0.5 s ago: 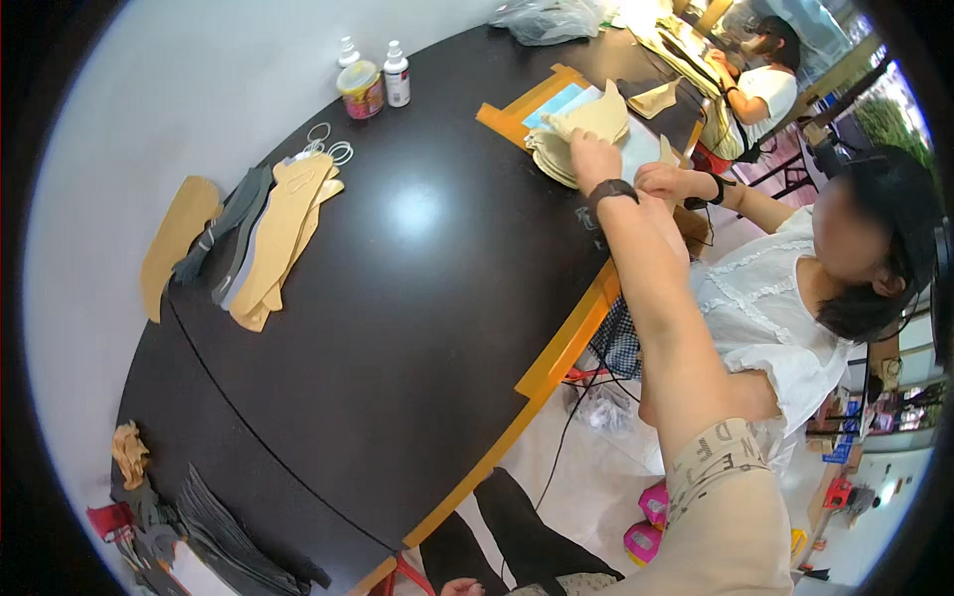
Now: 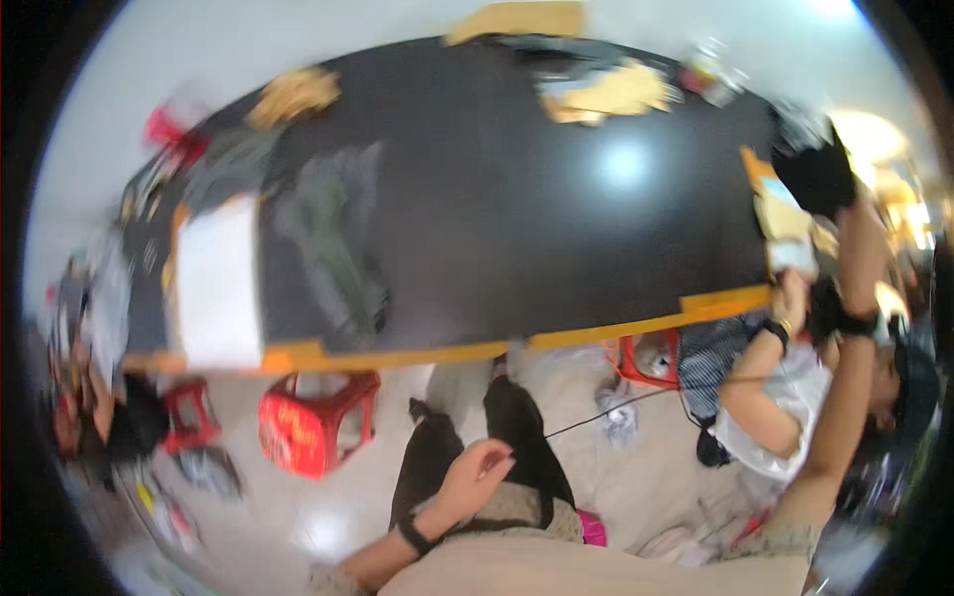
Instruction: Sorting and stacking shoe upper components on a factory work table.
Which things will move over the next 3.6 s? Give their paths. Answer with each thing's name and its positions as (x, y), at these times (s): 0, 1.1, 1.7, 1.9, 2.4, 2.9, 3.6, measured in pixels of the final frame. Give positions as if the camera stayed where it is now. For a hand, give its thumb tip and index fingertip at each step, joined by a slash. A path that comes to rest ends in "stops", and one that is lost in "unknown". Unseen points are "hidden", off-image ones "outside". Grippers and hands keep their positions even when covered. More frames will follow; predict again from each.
stack of beige shoe upper pieces: (815, 173) hidden (228, 306) (221, 306) (221, 306) (245, 286) (221, 298)
left hand: (509, 466)/(506, 454) (381, 520)/(382, 516) (294, 498)/(298, 496) (288, 490)/(292, 489) (266, 447)/(269, 445) (211, 422)/(211, 412) (217, 357)/(201, 339)
right hand: (853, 212)/(861, 195) (146, 252)/(151, 245) (197, 321)/(198, 308) (198, 349)/(197, 334) (244, 419)/(248, 410) (245, 295)/(242, 268) (240, 296)/(230, 270)

